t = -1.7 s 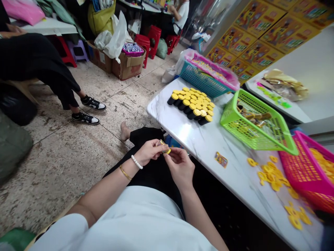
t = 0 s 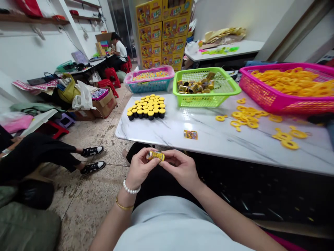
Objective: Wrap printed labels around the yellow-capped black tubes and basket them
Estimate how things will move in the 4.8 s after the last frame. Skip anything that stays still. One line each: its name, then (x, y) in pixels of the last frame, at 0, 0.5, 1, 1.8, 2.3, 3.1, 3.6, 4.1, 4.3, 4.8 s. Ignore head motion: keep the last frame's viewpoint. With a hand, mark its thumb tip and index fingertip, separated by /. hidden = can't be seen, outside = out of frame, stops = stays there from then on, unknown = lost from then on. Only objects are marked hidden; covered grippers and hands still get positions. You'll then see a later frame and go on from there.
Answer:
yellow-capped tube with printed label: (157, 155) (156, 158) (157, 167) (151, 170) (156, 168) (156, 164) (156, 165) (157, 165) (157, 165) (164, 167)
left hand: (160, 158)/(157, 152) (162, 164)/(160, 155) (157, 158)/(161, 171) (153, 153)/(155, 168) (155, 159)/(159, 167) (155, 156)/(157, 166) (155, 156)/(158, 168) (158, 157)/(157, 169) (158, 157)/(157, 168) (161, 160)/(163, 168)
right hand: (159, 162)/(160, 155) (161, 161)/(163, 157) (159, 170)/(156, 166) (154, 175)/(148, 170) (158, 166)/(155, 162) (157, 169)/(156, 162) (157, 165)/(158, 164) (160, 166)/(160, 165) (161, 165)/(160, 166) (159, 172)/(161, 167)

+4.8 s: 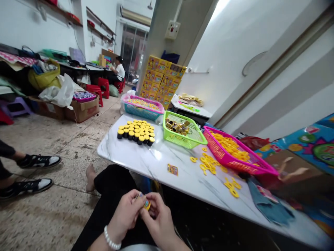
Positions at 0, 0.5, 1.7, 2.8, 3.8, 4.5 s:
yellow-capped tube with printed label: (146, 203) (197, 137) hidden hidden hidden hidden
printed label sleeve: (173, 169) (173, 169) (137, 184) (138, 183) (131, 177) (132, 177)
yellow-capped black tube: hidden hidden (149, 143) (149, 143) (149, 161) (136, 176)
left hand: (146, 194)/(142, 203) (146, 196)/(144, 192) (138, 178)/(136, 178) (136, 184)/(134, 185) (128, 176)/(128, 176) (129, 176)/(129, 177)
right hand: (139, 209)/(142, 202) (186, 136)/(194, 132) (137, 183)/(140, 181) (137, 186)/(139, 192) (148, 161)/(148, 155) (137, 177)/(136, 172)

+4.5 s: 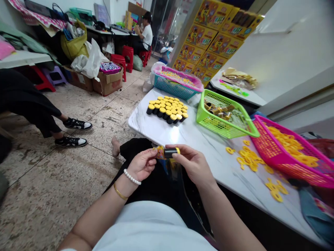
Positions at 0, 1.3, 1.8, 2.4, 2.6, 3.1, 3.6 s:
printed label sleeve: (160, 152) (161, 155) (156, 162) (178, 165) (185, 166) (202, 182) (194, 187)
yellow-capped black tube: (172, 152) (170, 156) (162, 163) (189, 171) (196, 171) (216, 192) (204, 194)
left hand: (160, 150)/(159, 151) (158, 149)/(159, 154) (166, 159)/(165, 156) (193, 167)/(184, 170) (205, 171)/(191, 171) (233, 201)/(214, 186) (210, 180)/(191, 183)
right hand: (173, 153)/(169, 148) (166, 159)/(169, 154) (165, 169)/(164, 156) (188, 177)/(191, 170) (196, 178)/(198, 169) (216, 196)/(206, 186) (210, 199)/(201, 182)

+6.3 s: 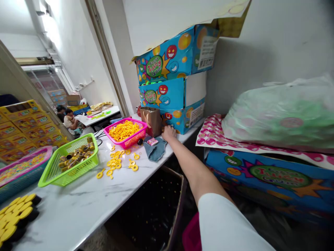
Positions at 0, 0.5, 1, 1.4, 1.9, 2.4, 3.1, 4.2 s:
thick stack of printed labels: hidden (166, 129) (142, 175) outside outside outside outside (104, 211)
right hand: (163, 132)/(165, 128) (164, 130)/(167, 129) (137, 179)/(140, 169) outside outside outside outside (108, 212)/(106, 210)

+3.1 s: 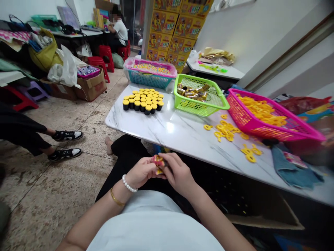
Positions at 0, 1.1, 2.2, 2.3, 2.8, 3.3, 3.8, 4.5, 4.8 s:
thick stack of printed labels: (159, 163) (237, 164) (289, 164) (289, 164) (272, 155) (285, 157) (251, 157) (242, 155) (242, 155)
small bunch of printed labels: hidden (212, 148) (225, 149) (220, 147) (213, 145) (237, 154) (218, 146) (191, 134) (189, 132)
left hand: (164, 169)/(164, 167) (219, 150)/(213, 148) (233, 150)/(224, 145) (227, 147)/(220, 141) (220, 142)/(212, 137) (241, 150)/(237, 147) (223, 141)/(214, 156) (189, 134)/(187, 126) (181, 130)/(183, 126)
right hand: (165, 163)/(158, 156) (247, 169)/(245, 166) (306, 166)/(296, 164) (306, 165)/(290, 164) (275, 156)/(271, 153) (288, 157)/(286, 154) (263, 160)/(264, 153) (194, 133)/(190, 128) (187, 140)/(186, 131)

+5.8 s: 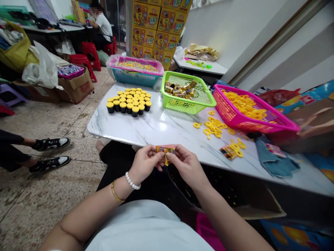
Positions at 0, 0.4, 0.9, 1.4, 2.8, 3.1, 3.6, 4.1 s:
small bunch of printed labels: (165, 153) (168, 154) (170, 134) (174, 124) (177, 134) stops
left hand: (168, 152)/(162, 154) (170, 148)/(162, 152) (163, 155)/(160, 156) (157, 156)/(157, 154) (141, 164)/(141, 164) (141, 164)/(142, 164) (158, 160)/(157, 167) (168, 153)/(165, 156)
right hand: (166, 152)/(164, 148) (168, 149)/(164, 145) (168, 130)/(165, 130) (175, 124)/(174, 118) (178, 149)/(177, 134) (174, 156)/(175, 140) (177, 155)/(177, 148) (181, 148)/(184, 148)

